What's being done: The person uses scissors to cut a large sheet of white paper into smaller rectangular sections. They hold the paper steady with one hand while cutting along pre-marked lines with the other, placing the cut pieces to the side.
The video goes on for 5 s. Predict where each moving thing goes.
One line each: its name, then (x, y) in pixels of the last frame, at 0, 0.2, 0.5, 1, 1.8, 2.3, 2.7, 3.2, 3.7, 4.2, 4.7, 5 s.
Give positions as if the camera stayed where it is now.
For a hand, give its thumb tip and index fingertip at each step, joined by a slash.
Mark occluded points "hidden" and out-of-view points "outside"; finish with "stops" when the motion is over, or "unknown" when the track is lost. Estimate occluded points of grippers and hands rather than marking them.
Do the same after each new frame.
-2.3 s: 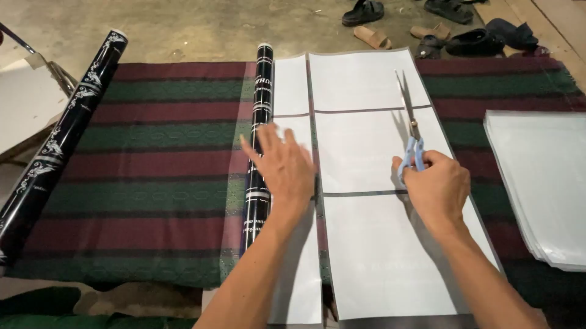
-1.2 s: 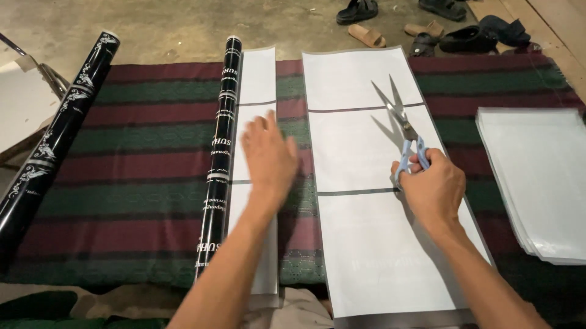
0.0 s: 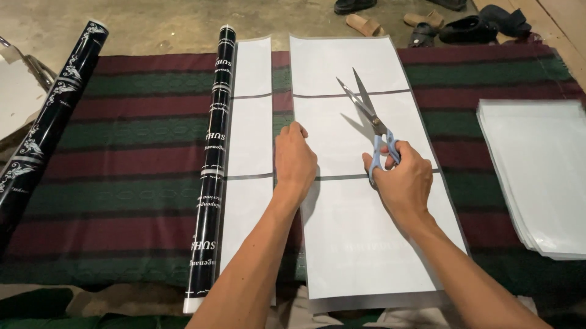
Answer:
blue-handled scissors: (379, 129) (378, 128) (370, 126) (266, 134) (299, 109) (400, 105) (412, 106) (442, 108) (483, 105) (390, 105) (301, 109) (312, 104)
black roll with white lettering: (214, 154) (214, 154) (214, 152) (212, 152) (234, 148) (241, 148) (242, 147) (245, 149) (245, 149) (243, 150) (229, 148) (224, 144)
white three-panel paper strip: (362, 135) (360, 134) (360, 134) (360, 134) (360, 134) (362, 136) (360, 135) (387, 136) (434, 133) stops
left hand: (299, 148)/(303, 140) (295, 146)/(297, 136) (240, 158)/(238, 137) (220, 161)/(197, 121) (240, 151)/(224, 116) (250, 152)/(234, 117) (252, 157)/(238, 118) (360, 162)/(353, 138) (405, 179)/(396, 145) (304, 156)/(282, 124) (242, 161)/(231, 137) (231, 161)/(219, 129)
right hand: (363, 157)/(383, 157) (363, 158)/(383, 157) (366, 157)/(378, 159) (261, 171)/(277, 169) (285, 149)/(297, 151) (391, 147)/(419, 130) (413, 141)/(425, 132) (441, 141)/(446, 140) (482, 149)/(487, 137) (393, 137)/(395, 135) (295, 149)/(305, 147) (302, 142)/(310, 139)

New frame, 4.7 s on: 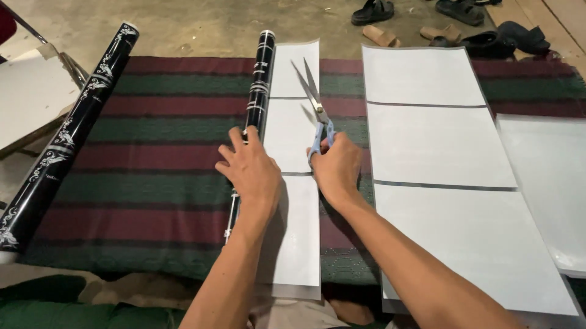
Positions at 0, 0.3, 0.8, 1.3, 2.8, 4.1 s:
blue-handled scissors: (321, 115) (332, 110) (430, 100) (460, 109) (492, 109) (467, 127)
black roll with white lettering: (249, 149) (244, 145) (311, 140) (301, 140) (291, 141) (290, 122)
left hand: (261, 162)/(253, 138) (251, 161)/(242, 130) (317, 156)/(316, 129) (309, 154)/(289, 122) (296, 143)/(289, 110) (297, 168)/(276, 134)
right hand: (313, 152)/(323, 151) (320, 146)/(329, 144) (403, 135)/(416, 136) (434, 143)/(447, 144) (465, 141)/(483, 148) (450, 160)/(466, 165)

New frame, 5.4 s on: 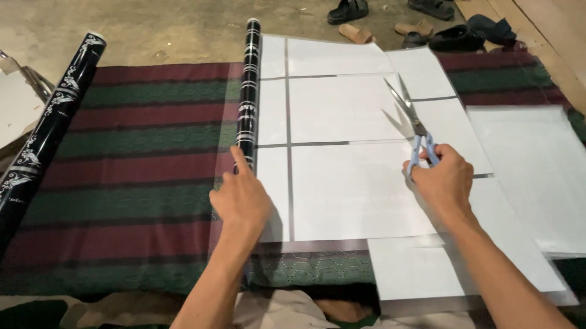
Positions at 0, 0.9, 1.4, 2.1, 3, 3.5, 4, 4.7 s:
blue-handled scissors: (418, 129) (336, 141) (283, 163) (283, 163) (283, 163) (283, 163) (283, 163) (284, 156)
black roll with white lettering: (246, 130) (219, 137) (214, 136) stops
white three-panel paper strip: (435, 137) (435, 137) (435, 137) (417, 148) (550, 163) (567, 159) (544, 158) (544, 158)
left hand: (253, 195)/(233, 152) (220, 202)/(201, 162) (260, 165)/(241, 132) (391, 183)/(396, 164) (526, 207)/(515, 163) (550, 209)/(532, 171) (344, 153)/(336, 106) (217, 182)/(192, 137)
right hand: (409, 169)/(419, 162) (350, 174)/(351, 171) (335, 157)/(333, 149) (451, 138)/(453, 139) outside (552, 175)/(560, 166) (401, 169)/(401, 160) (278, 190)/(288, 173)

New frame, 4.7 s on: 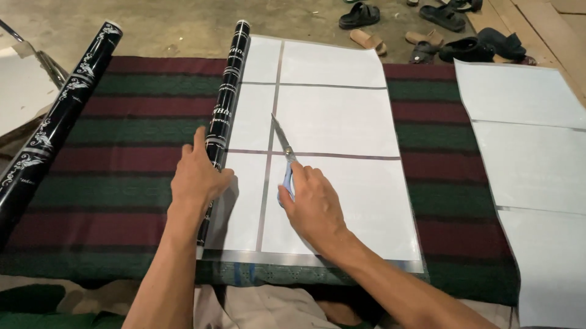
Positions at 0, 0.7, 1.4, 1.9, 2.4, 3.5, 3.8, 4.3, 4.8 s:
blue-handled scissors: (289, 155) (289, 159) (297, 160) (354, 138) (365, 143) (322, 196) (324, 197) (326, 195) (327, 193)
black roll with white lettering: (220, 130) (246, 133) (248, 134) (289, 95) (283, 90) (289, 68) stops
left hand: (223, 177)/(201, 131) (247, 182)/(228, 159) (253, 182)/(232, 154) (296, 131)/(278, 109) (285, 150)/(273, 112) (295, 129)/(297, 116) stops
right hand: (283, 188)/(294, 172) (275, 188)/(298, 185) (295, 201)/(309, 186) (343, 171)/(371, 150) (346, 170)/(381, 154) (319, 196)/(317, 225) (312, 199)/(320, 225) (313, 196)/(315, 220) (310, 200)/(316, 221)

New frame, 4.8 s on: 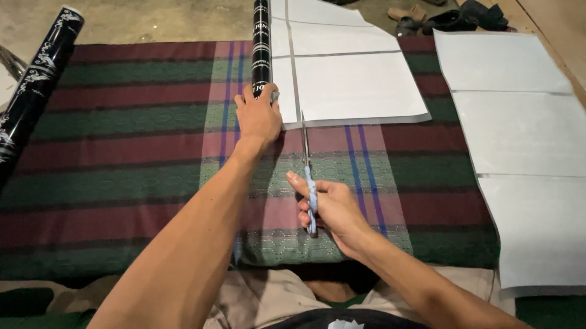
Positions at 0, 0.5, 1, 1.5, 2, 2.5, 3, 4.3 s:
blue-handled scissors: (309, 169) (308, 168) (305, 161) (302, 159) (302, 159) (299, 150) (299, 142) (299, 132)
left hand: (275, 104)/(275, 92) (274, 104)/(275, 93) (273, 104)/(275, 93) (273, 104)/(275, 94) (273, 105)/(275, 93) (272, 108)/(275, 93) (272, 107)/(274, 92) (271, 119)/(273, 102)
right hand: (287, 175)/(296, 196) (287, 168)/(296, 193) (286, 170)/(296, 191) (284, 169)/(293, 189) (283, 167)/(294, 189) (278, 155)/(287, 176) (280, 149)/(289, 167) (287, 135)/(298, 152)

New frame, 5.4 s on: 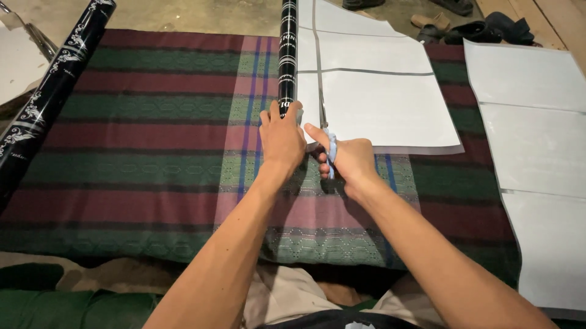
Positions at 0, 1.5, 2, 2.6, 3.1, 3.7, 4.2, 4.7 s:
blue-handled scissors: (325, 126) (325, 123) (323, 111) (320, 96) (321, 115) (325, 127) (324, 134) (322, 131)
black roll with white lettering: (287, 60) (287, 62) (286, 63) (285, 69) (283, 90) (280, 98) (276, 101) (275, 100)
left hand: (295, 128)/(299, 110) (293, 130)/(299, 111) (293, 132)/(299, 110) (290, 141)/(296, 116) (286, 171)/(294, 146) (293, 139)/(290, 105) (288, 143)/(285, 113) (282, 136)/(283, 114)
right hand: (305, 128)/(319, 152) (307, 120)/(321, 147) (307, 112)/(318, 135) (303, 91)/(317, 115) (304, 113)/(319, 140) (312, 132)/(320, 154) (305, 141)/(316, 165) (310, 137)/(316, 159)

